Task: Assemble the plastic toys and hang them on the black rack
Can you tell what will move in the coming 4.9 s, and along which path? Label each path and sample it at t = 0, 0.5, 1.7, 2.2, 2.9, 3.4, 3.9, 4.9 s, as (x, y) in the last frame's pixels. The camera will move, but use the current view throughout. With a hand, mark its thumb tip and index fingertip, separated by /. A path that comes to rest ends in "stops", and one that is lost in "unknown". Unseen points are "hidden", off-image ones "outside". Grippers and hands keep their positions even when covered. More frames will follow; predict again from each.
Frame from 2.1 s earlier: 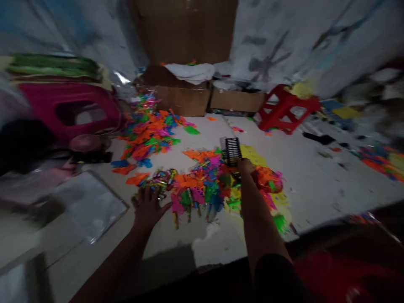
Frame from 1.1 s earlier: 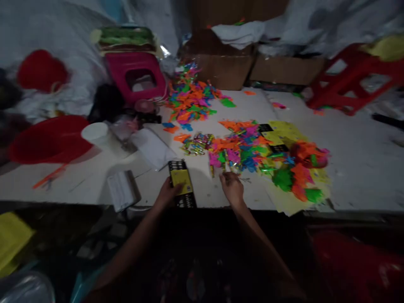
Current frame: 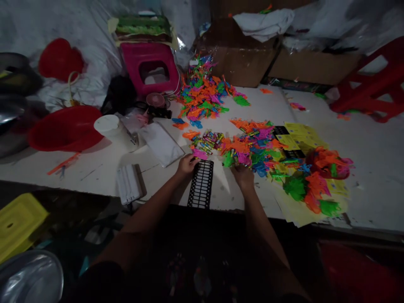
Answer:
green plastic toy: (229, 158) (219, 152) (214, 155) stops
blue plastic toy: hidden hidden hidden hidden hidden hidden (241, 167) (203, 166)
left hand: (199, 158)/(199, 160) (200, 159)/(201, 158) (199, 160)/(199, 161) (199, 161)/(198, 163) (199, 161)/(200, 161) (228, 168)/(229, 169) (241, 171)/(237, 173) (206, 168)/(205, 165)
right hand: (231, 166)/(233, 168) (213, 159)/(218, 161) (212, 160)/(213, 163) (212, 162)/(211, 161) (212, 163)/(210, 162) (262, 157)/(268, 156) (264, 167)/(266, 169) (233, 169)/(235, 168)

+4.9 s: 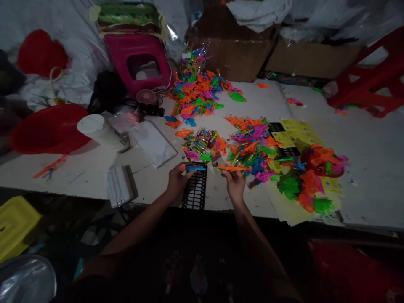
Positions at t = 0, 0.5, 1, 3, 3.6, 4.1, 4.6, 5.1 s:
blue plastic toy: (194, 168) (189, 159) (192, 160) (193, 159) (193, 159) hidden hidden hidden
orange plastic toy: (234, 168) (209, 164) (207, 162) (207, 161) (207, 161) hidden hidden hidden
orange and blue plastic toy: hidden hidden hidden (201, 173) (190, 163) (195, 162) (192, 168) (193, 169)
orange plastic toy: hidden hidden hidden (251, 171) (216, 167) (211, 163) (209, 169) (211, 170)
left hand: (198, 170)/(197, 166) (190, 166)/(191, 164) (192, 165)/(192, 164) (207, 173)/(206, 170) (192, 167)/(191, 166) (194, 168)/(192, 170) (191, 174)/(188, 175) (191, 174)/(189, 171)
right hand: (226, 170)/(228, 169) (207, 167)/(209, 168) (205, 166)/(207, 168) (234, 169)/(234, 168) (209, 170)/(211, 171) (207, 169)/(209, 171) (205, 174)/(206, 174) (205, 174)/(208, 174)

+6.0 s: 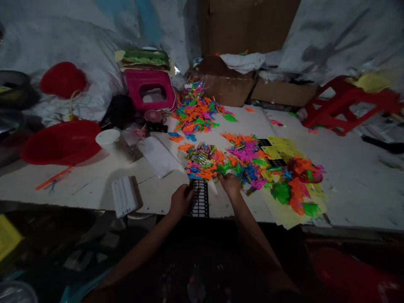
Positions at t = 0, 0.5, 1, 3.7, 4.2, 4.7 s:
green plastic toy: (223, 169) (214, 184) (192, 204) (198, 176) stops
blue plastic toy: hidden hidden hidden (249, 175) (241, 180) (189, 185)
blue plastic toy: hidden hidden hidden hidden (252, 173) (244, 166)
left hand: (195, 191)/(193, 188) (223, 200)/(221, 201) (184, 198)/(183, 195) (233, 182)/(237, 180) (231, 184)/(232, 182) (190, 188)/(189, 189)
right hand: (217, 177)/(220, 182) (236, 185)/(233, 192) (240, 182)/(242, 185) (238, 181)/(242, 184) (243, 181)/(245, 184) (238, 172)/(239, 174)

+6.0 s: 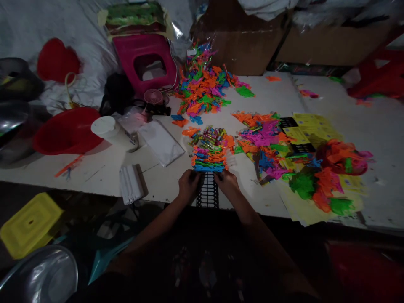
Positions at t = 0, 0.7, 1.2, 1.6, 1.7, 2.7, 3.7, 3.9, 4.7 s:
blue plastic toy: (264, 162) (264, 162) (264, 162) (264, 162) (255, 164) (193, 181) (198, 172) (198, 170) (198, 168)
pink plastic toy: (276, 172) (276, 172) (276, 172) (276, 172) (276, 172) (265, 177) (224, 172) (221, 173) (215, 170)
left hand: (199, 174)/(197, 176) (200, 174)/(198, 175) (199, 174)/(198, 174) (198, 178)/(194, 174) (208, 185)/(208, 184) (195, 187)/(193, 185) (200, 176)/(197, 174) (199, 175)/(197, 174) (200, 172)/(197, 173)
right hand: (216, 174)/(216, 172) (215, 176)/(216, 176) (214, 175)/(214, 172) (249, 166)/(251, 166) unknown

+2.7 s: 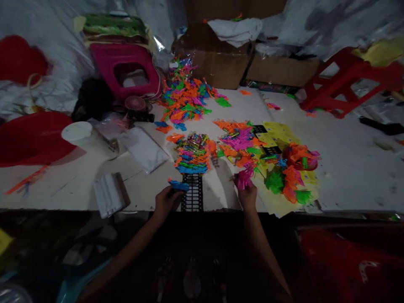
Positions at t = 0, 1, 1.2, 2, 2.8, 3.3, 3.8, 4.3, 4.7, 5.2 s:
blue plastic toy: (179, 185) (183, 176) (184, 174) (183, 172) (186, 174) stops
pink plastic toy: (244, 177) (209, 174) (206, 175) (200, 173) stops
orange plastic toy: hidden hidden hidden hidden hidden (240, 157) (222, 176) (226, 177) (189, 182) (174, 184)
pink and orange plastic toy: hidden hidden hidden hidden hidden hidden hidden hidden (218, 169) (239, 175)
left hand: (181, 191)/(180, 190) (186, 180)/(183, 179) (185, 179)/(183, 178) (185, 176)/(183, 178) (187, 177)/(183, 182) (189, 198)/(189, 196) (220, 186)/(220, 186) (224, 189)/(224, 192) (189, 195)/(187, 191) (177, 191)/(176, 185)
right hand: (235, 179)/(235, 178) (202, 178)/(206, 178) (201, 178)/(204, 178) (199, 178)/(201, 177) (200, 180)/(199, 175) (234, 161)/(232, 158) (218, 190)/(216, 182) (231, 176)/(227, 174) (233, 186)/(227, 179) (226, 177)/(226, 176)

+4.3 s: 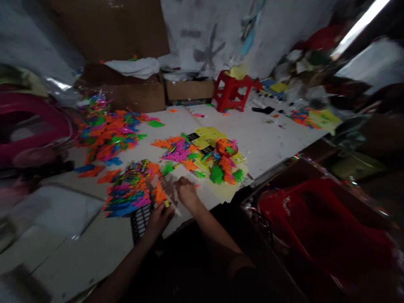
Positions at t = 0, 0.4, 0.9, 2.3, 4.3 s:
orange plastic toy: (160, 194) (115, 222) (105, 232) (120, 218) (118, 211)
pink and orange plastic toy: hidden (166, 187) (181, 184) (157, 202) hidden
green plastic toy: (168, 169) (168, 169) (168, 169) (168, 169) (151, 194)
left hand: (173, 204)/(175, 207) (134, 233)/(133, 229) (123, 235)/(120, 230) (131, 218)/(131, 215) unknown
right hand: (177, 189)/(174, 188) (184, 195)/(178, 193) (170, 192)/(172, 191) (150, 208)/(156, 210) (152, 211)/(149, 207)

